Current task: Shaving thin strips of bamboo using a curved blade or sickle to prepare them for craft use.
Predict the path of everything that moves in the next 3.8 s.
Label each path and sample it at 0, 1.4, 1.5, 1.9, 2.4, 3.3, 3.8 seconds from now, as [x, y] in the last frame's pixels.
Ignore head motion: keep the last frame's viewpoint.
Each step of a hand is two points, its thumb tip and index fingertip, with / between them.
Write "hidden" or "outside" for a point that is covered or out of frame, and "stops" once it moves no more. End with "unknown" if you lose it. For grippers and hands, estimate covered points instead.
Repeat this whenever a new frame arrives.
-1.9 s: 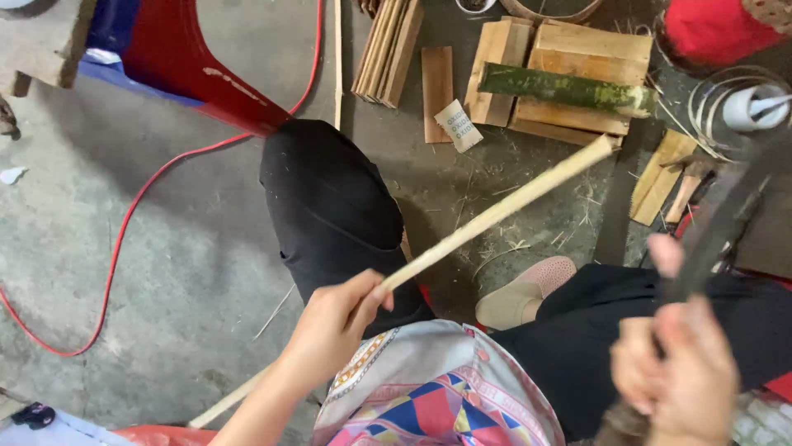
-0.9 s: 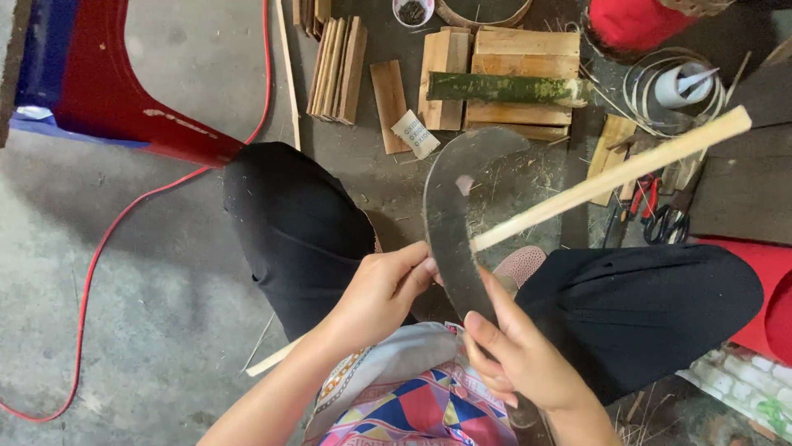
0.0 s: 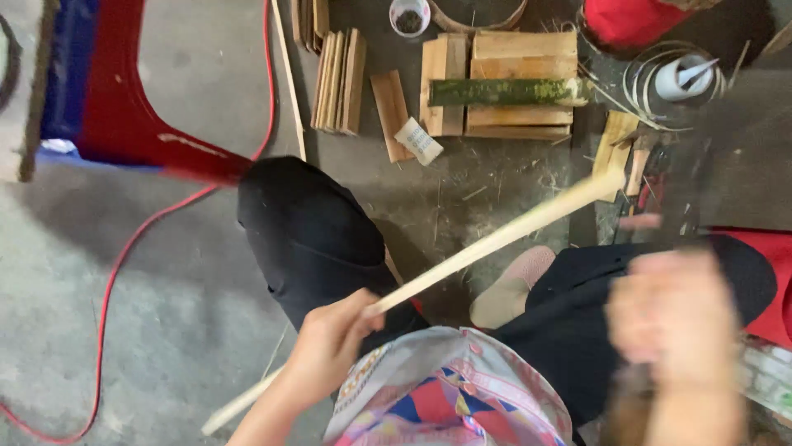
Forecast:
long pale bamboo strip: [415, 287] [510, 322] [472, 319] [400, 269] [519, 271] [337, 304] [432, 292]
curved steel sickle: [681, 229] [379, 328] [396, 293] [524, 272] [427, 307] [767, 338] [481, 279]
left hand: [373, 304]/[377, 324] [387, 342]/[373, 363] [365, 351]/[356, 371] [383, 292]/[402, 280] [435, 322]/[441, 333] [328, 322]/[319, 347] [419, 303]/[413, 332]
right hand: [605, 306]/[605, 294] [426, 392]/[401, 361] [468, 367]/[450, 351] [530, 343]/[493, 323] [453, 363]/[424, 343] [769, 300]/[725, 276] [495, 337]/[471, 286]

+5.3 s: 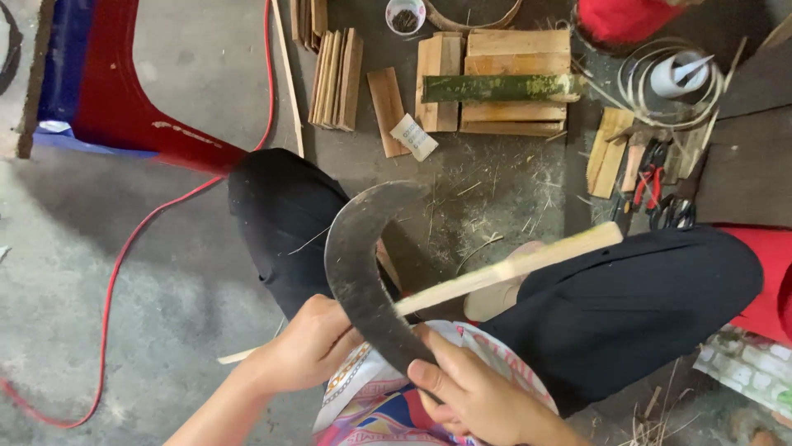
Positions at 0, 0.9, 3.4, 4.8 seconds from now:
long pale bamboo strip: [423, 300] [258, 274] [509, 46] [630, 95]
curved steel sickle: [371, 316] outside [541, 250] [581, 212]
left hand: [358, 319]/[350, 337] [261, 284]/[264, 290] [485, 47]/[476, 47] [603, 118]/[585, 136]
right hand: [420, 360]/[406, 354] outside/[744, 365] [528, 318]/[521, 316] [582, 237]/[576, 237]

